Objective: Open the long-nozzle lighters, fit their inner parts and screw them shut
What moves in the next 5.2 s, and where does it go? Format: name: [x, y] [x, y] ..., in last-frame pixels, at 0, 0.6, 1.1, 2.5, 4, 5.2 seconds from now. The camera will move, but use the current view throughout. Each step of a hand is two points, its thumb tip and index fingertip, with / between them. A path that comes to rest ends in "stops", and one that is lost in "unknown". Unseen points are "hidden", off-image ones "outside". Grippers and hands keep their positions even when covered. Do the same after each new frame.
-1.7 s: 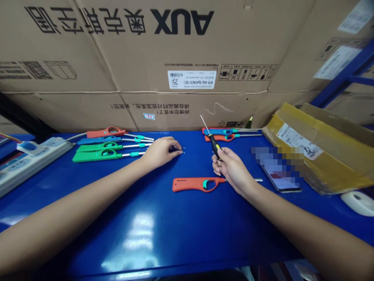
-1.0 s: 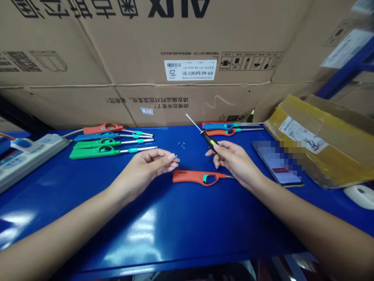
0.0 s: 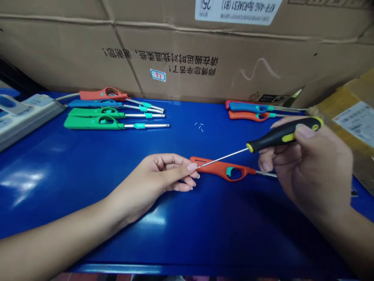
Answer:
black and yellow screwdriver: [255, 146] [252, 149] [257, 152] [265, 143] [256, 160] [245, 175]
orange long-nozzle lighter: [230, 171] [230, 171] [230, 171] [235, 178] stops
small silver screw: [198, 167] [198, 169] [197, 170] [198, 177] [201, 180] hidden
left hand: [200, 167]/[197, 171] [202, 168]/[198, 173] [201, 168]/[197, 173] [205, 187]/[206, 167] [202, 182]/[204, 182] [206, 197]/[207, 179]
right hand: [287, 128]/[277, 132] [286, 131]/[276, 132] [292, 144]/[285, 131] [328, 98]/[306, 113] [293, 147]/[271, 137] [256, 165]/[252, 148]

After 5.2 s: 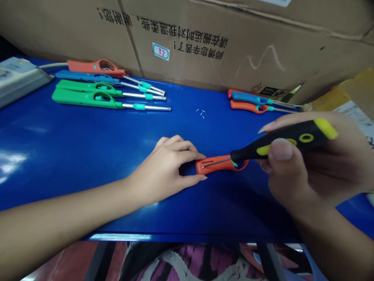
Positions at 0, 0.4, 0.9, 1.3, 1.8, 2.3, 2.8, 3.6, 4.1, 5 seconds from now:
black and yellow screwdriver: [251, 151] [247, 153] [243, 154] [237, 149] [228, 144] [220, 149] [233, 131] [233, 131] [241, 130] [262, 136]
orange long-nozzle lighter: [231, 162] [231, 163] [230, 162] [230, 163] [234, 163] [237, 156] [229, 164] [232, 164] [232, 168] [236, 164]
right hand: [263, 143]/[262, 125] [252, 152]/[254, 130] [247, 154]/[248, 126] unknown

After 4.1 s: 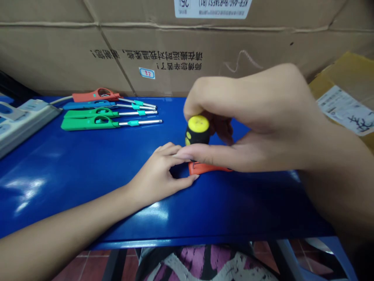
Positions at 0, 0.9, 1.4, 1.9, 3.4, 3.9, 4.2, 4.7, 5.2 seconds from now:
black and yellow screwdriver: [197, 137] [198, 142] [194, 136] [192, 137] [193, 141] [192, 136] [187, 147] [208, 140] [201, 140]
left hand: [196, 175]/[197, 163] [195, 175]/[197, 167] [196, 176]/[199, 166] [196, 176]/[198, 166] [197, 177]/[198, 168] [197, 176]/[199, 164] [197, 175]/[201, 165] [198, 176]/[202, 163] [197, 174]/[199, 170]

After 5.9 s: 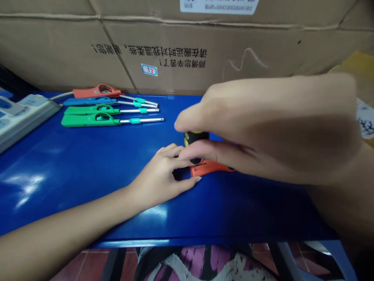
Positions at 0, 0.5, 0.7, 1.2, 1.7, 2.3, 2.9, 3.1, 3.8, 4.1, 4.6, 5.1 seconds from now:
black and yellow screwdriver: [195, 140] [197, 153] [198, 158] [199, 152] [222, 121] [192, 129] [192, 132] stops
orange long-nozzle lighter: [222, 168] [210, 170] [205, 170] [228, 157] [222, 164] [221, 162] [209, 159] [198, 161] [195, 151] [197, 162] [197, 164] [196, 126]
left hand: [198, 177]/[200, 166] [198, 176]/[195, 176] [199, 176]/[199, 172] [199, 175]/[199, 168] [190, 175]/[199, 163] [191, 173]/[194, 157] [180, 166]/[186, 154] [189, 171]/[194, 157] [188, 162]/[188, 147] [193, 174]/[194, 161] [195, 176]/[193, 162] [193, 137]/[187, 119]
right hand: [183, 147]/[198, 149] [190, 161]/[180, 163] [208, 154]/[183, 167] [204, 160]/[172, 156] [223, 106]/[224, 84] [200, 132]/[194, 129] [257, 163]/[257, 155] [247, 160]/[250, 157] [238, 143]/[235, 139] [223, 161]/[219, 157] [222, 162]/[218, 158] [244, 151]/[240, 146]

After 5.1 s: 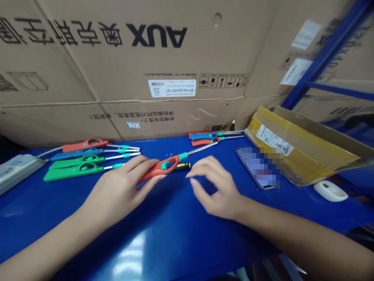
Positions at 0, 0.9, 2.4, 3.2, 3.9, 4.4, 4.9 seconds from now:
orange long-nozzle lighter: [167, 165] hidden [210, 134] stops
green lighter body shell: [74, 171] [74, 171] [111, 199] [168, 207] [179, 212] [176, 213] [177, 208]
green lighter cover shell: hidden hidden [95, 195] [168, 200] [173, 195] [171, 190] [171, 188]
metal nozzle with wired igniter: hidden hidden [171, 206] [215, 206] [210, 203] [205, 205] [207, 196]
teal plastic trigger: hidden hidden hidden [183, 201] [188, 204] [188, 204] [194, 185]
right hand: [196, 181]/[189, 179] [188, 189]/[182, 191] [186, 201]/[183, 194] [217, 215]/[224, 206] [195, 192]/[203, 194] [190, 210]/[188, 204] [195, 180]/[195, 181]

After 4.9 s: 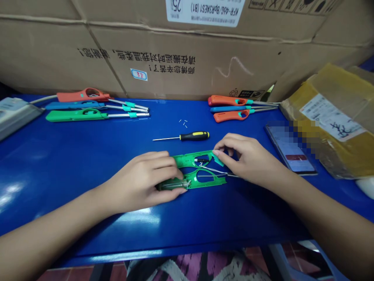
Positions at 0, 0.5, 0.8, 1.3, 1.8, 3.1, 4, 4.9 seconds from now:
green lighter body shell: [191, 181] [191, 181] [191, 181] [192, 194] [199, 200] [194, 193] stops
green lighter cover shell: [188, 159] [187, 154] [188, 147] stops
clear gas tank: [174, 184] [175, 186] [175, 186] [181, 203] [183, 198] [171, 161] hidden hidden
metal nozzle with wired igniter: [229, 174] [215, 162] [216, 160] [216, 160] [222, 154] [227, 168] [236, 169] [274, 180]
teal plastic trigger: [217, 160] [219, 158] [220, 152] [221, 156] [221, 156] [221, 150] [211, 157] [199, 160]
left hand: [183, 188]/[182, 183] [171, 161]/[173, 162] [171, 163]/[173, 158] [178, 213]/[172, 195] [179, 202]/[180, 190] [168, 167]/[168, 156] [195, 185]/[203, 170] [199, 159]/[196, 163]
right hand: [216, 153]/[214, 155] [209, 162]/[212, 159] [216, 153]/[216, 155] [221, 162]/[221, 160] [231, 155]/[228, 158] [213, 171]/[224, 169] [211, 159]/[217, 165] [200, 183]/[201, 175]

